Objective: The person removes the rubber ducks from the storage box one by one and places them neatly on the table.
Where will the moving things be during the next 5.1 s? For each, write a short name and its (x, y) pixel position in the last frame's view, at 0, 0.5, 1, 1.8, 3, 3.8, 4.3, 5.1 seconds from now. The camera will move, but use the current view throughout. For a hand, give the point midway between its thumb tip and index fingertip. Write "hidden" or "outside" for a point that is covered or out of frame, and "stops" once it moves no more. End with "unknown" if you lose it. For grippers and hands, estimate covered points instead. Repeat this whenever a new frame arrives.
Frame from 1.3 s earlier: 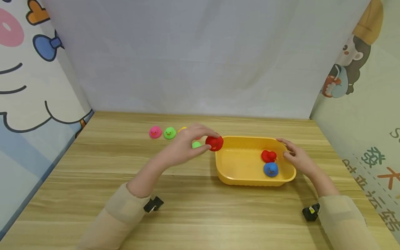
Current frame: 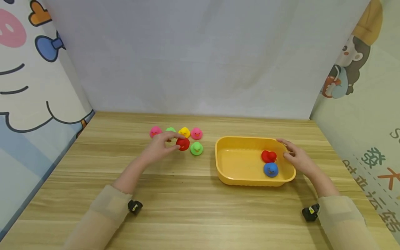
left hand: (182, 142) (181, 143) (182, 145) (181, 143) (188, 137) (206, 135) (220, 136) (244, 148)

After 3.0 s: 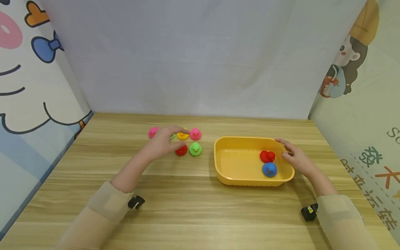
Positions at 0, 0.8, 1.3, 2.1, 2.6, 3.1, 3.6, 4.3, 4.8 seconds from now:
left hand: (186, 138) (204, 135) (218, 136) (243, 148) (251, 154) (258, 158) (262, 163) (266, 166) (267, 166)

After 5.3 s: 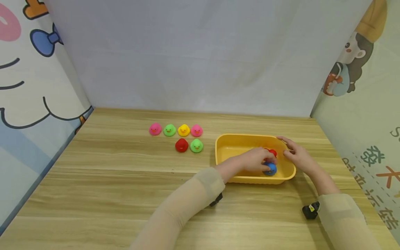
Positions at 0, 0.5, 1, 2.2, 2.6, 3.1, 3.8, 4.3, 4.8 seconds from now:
blue rubber duck: (269, 168) (268, 167) (267, 161) (258, 150) (250, 144) (236, 139) (212, 137) (196, 135) (180, 136)
left hand: (267, 165) (266, 163) (265, 158) (256, 146) (246, 141) (231, 137) (209, 137) (193, 135) (178, 135)

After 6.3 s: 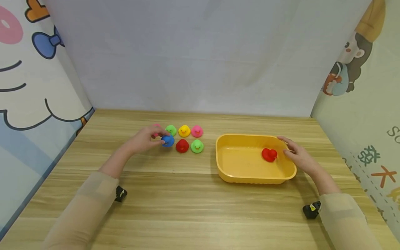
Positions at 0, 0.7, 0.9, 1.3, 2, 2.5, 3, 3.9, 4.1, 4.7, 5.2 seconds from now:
left hand: (167, 138) (167, 141) (167, 141) (166, 138) (172, 133) (182, 130) (194, 126) (222, 126) (227, 128) (242, 135) (252, 139)

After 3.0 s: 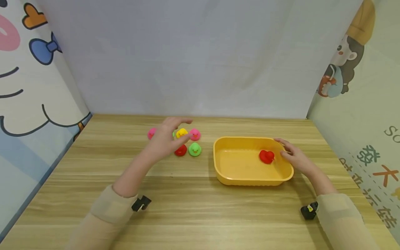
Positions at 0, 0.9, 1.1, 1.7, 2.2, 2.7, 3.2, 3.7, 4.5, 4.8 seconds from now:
red rubber duck: (266, 156) (266, 156) (266, 156) (266, 156) (266, 156) (266, 156) (266, 156) (266, 156) (263, 161) (260, 163)
left hand: (191, 128) (219, 128) (224, 130) (239, 136) (250, 141) (255, 144) (259, 148) (264, 154) (261, 159) (259, 161)

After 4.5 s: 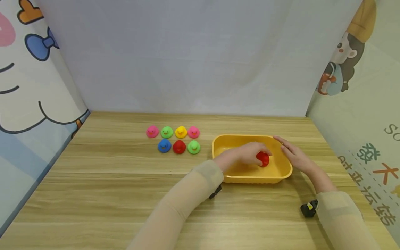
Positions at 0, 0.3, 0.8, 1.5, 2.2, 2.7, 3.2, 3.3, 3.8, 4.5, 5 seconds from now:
red rubber duck: (262, 159) (260, 162) (257, 162) (256, 161) (256, 157) (248, 148) (234, 137) (231, 134) (216, 127) (191, 123) (174, 121)
left hand: (260, 157) (258, 159) (256, 160) (255, 158) (256, 155) (248, 147) (233, 137) (229, 136) (213, 130) (188, 126) (172, 124)

